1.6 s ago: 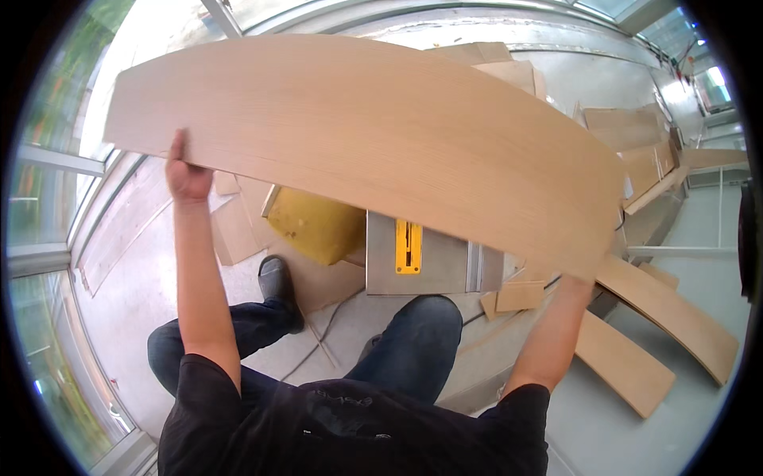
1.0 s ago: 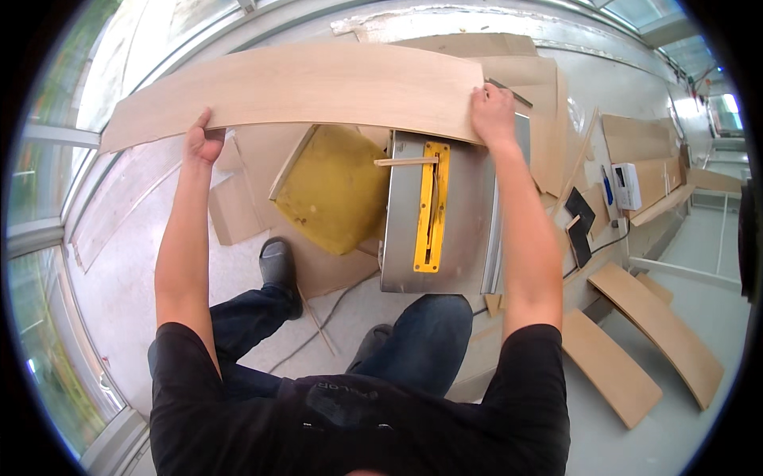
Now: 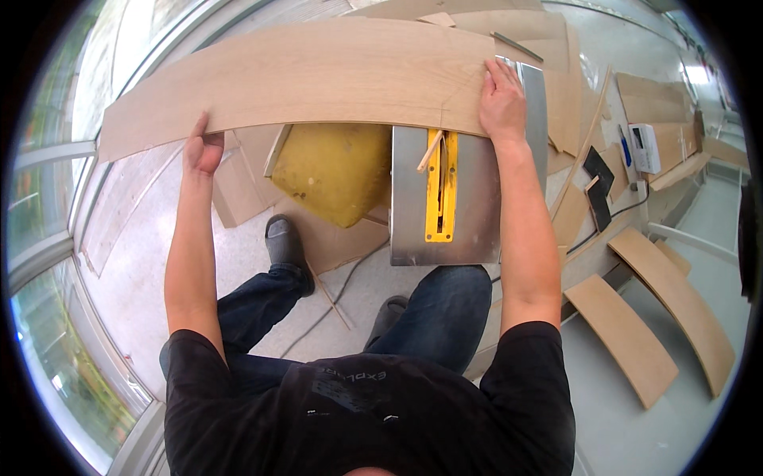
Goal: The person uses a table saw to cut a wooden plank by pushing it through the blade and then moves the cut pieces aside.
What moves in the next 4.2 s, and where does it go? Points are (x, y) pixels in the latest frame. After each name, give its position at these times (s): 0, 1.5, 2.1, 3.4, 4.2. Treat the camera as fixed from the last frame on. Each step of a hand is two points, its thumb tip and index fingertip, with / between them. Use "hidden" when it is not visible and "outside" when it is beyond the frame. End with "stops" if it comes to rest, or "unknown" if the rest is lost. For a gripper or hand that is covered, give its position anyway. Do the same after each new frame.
long wooden plank: (304, 75) (309, 58) (306, 60) (312, 78) (315, 79)
left hand: (202, 115)/(208, 107) (220, 116)/(228, 114) (433, 189)/(411, 168) (229, 126)/(226, 119) (224, 131)/(222, 123)
right hand: (489, 74)/(488, 61) (493, 53)/(491, 41) (493, 53)/(489, 41) (492, 77)/(491, 63) (488, 82)/(488, 67)

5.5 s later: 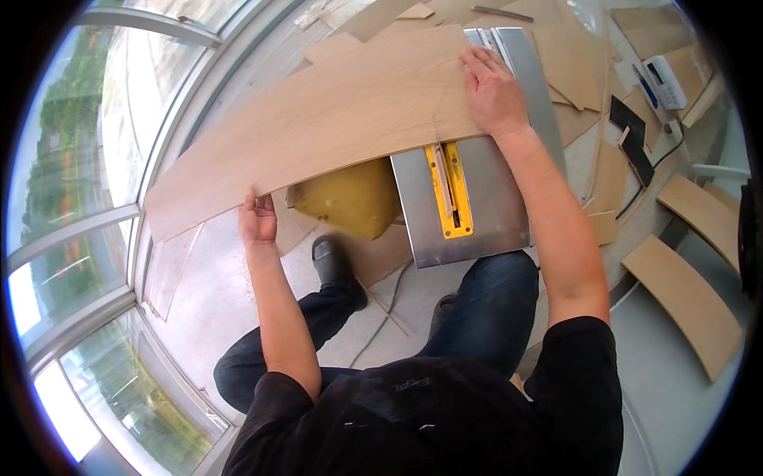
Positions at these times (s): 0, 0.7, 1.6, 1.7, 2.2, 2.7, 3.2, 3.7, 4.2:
long wooden plank: (310, 118) (306, 123) (302, 128) (302, 129) (305, 131) (306, 132) (308, 132) (290, 104) (287, 96)
left hand: (248, 191)/(249, 182) (250, 195)/(250, 186) (252, 195)/(249, 186) (252, 195)/(249, 186) (253, 198)/(250, 189) (253, 201)/(252, 191) (252, 202)/(251, 193) (246, 173)/(246, 164) (247, 152)/(248, 141)
right hand: (470, 68)/(466, 53) (470, 71)/(465, 55) (471, 70)/(466, 55) (471, 70)/(466, 55) (472, 73)/(467, 57) (472, 75)/(467, 59) (472, 77)/(467, 61) (454, 37)/(448, 24) (463, 26)/(462, 10)

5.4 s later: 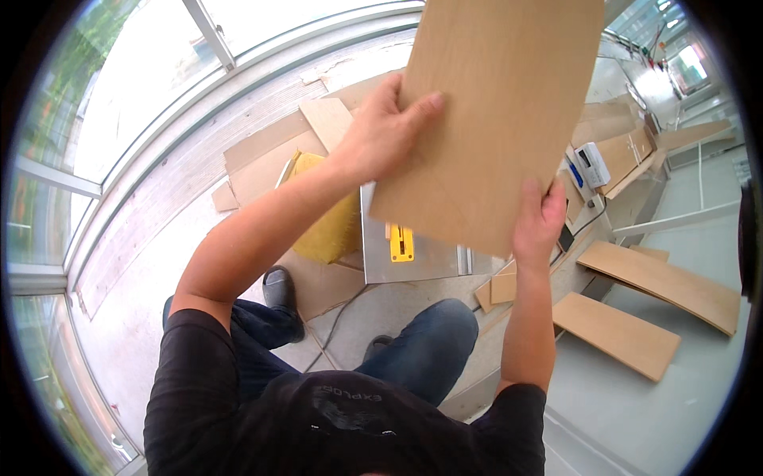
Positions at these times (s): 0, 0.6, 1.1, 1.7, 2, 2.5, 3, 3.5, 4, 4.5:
long wooden plank: (501, 83) (427, 56) (432, 77) (436, 108) (433, 120) (430, 131) (428, 134) (427, 140) stops
small table saw with yellow insert: (423, 250) (419, 207) (437, 229) (423, 219) stops
left hand: (451, 83)/(432, 72) (398, 78)/(384, 78) (410, 98)/(398, 98) (418, 117)/(399, 112) (417, 120)/(398, 114) (414, 125)/(399, 119) (413, 127)/(397, 122) (412, 129)/(396, 122) (409, 132)/(394, 122) (409, 135)/(390, 129)
right hand: (529, 181)/(529, 172) (482, 191)/(484, 209) (494, 245)/(490, 258) (458, 152)/(464, 141) (456, 160)/(464, 148) (455, 164)/(462, 152) (455, 167)/(461, 154) unknown

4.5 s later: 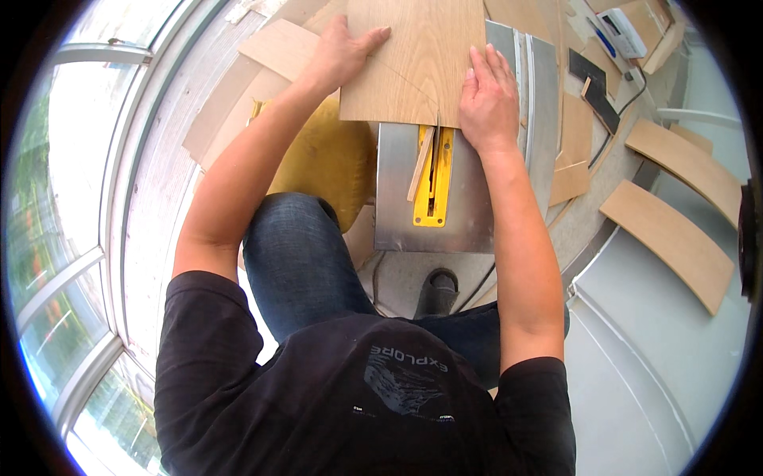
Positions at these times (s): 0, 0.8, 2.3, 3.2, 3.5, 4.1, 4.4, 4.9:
long wooden plank: (417, 31) (420, 1) (490, 76) (500, 76) (501, 66) (497, 53) (492, 50) (485, 43)
thin wooden offcut strip: (420, 164) (420, 164) (420, 164) (340, 171) (343, 157) hidden hidden hidden
left hand: (389, 31)/(358, 30) (393, 15)/(368, 21) (379, 21)/(380, 16) (342, 222)/(349, 207) (317, 291)/(309, 277) (369, 185)/(371, 188) (374, 185)/(374, 178) (378, 194)/(382, 178)
right hand: (472, 72)/(475, 50) (478, 56)/(489, 36) (556, 198)/(563, 188) (556, 204)/(565, 186) (551, 194)/(568, 178) (550, 196)/(561, 181) (548, 183)/(563, 168) (532, 174)/(556, 162)

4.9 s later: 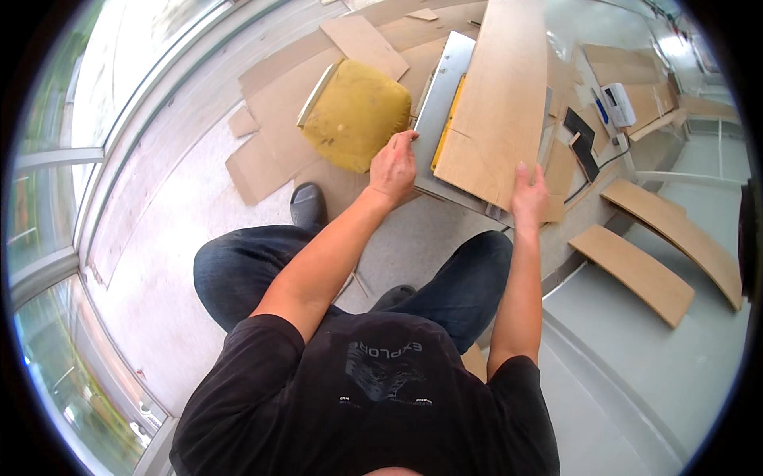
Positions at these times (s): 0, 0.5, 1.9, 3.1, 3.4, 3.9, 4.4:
left hand: (409, 144)/(414, 135) (406, 142)/(408, 133) (403, 138)/(402, 132) (379, 107)/(379, 106) stops
right hand: (520, 164)/(538, 167) (519, 164)/(537, 165) (515, 165)/(535, 165) (505, 148)/(525, 154) (501, 147)/(523, 153) stops

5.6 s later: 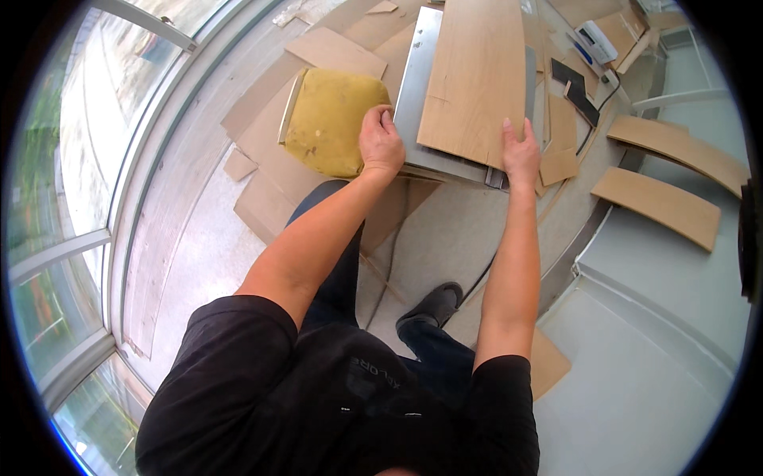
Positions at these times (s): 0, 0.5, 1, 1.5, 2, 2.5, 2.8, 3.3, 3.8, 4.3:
long wooden plank: (479, 50) (479, 50) (478, 49) (479, 52) (478, 56) (478, 57) (478, 58) (478, 63) (478, 71) (476, 75)
right hand: (506, 121)/(527, 119) (505, 119)/(530, 120) (505, 118)/(528, 118) (505, 119)/(528, 120) (504, 123)/(527, 123) (503, 125)/(526, 124) (504, 127)/(526, 126) (501, 136)/(524, 136) (502, 142)/(523, 138) (501, 151)/(523, 146)

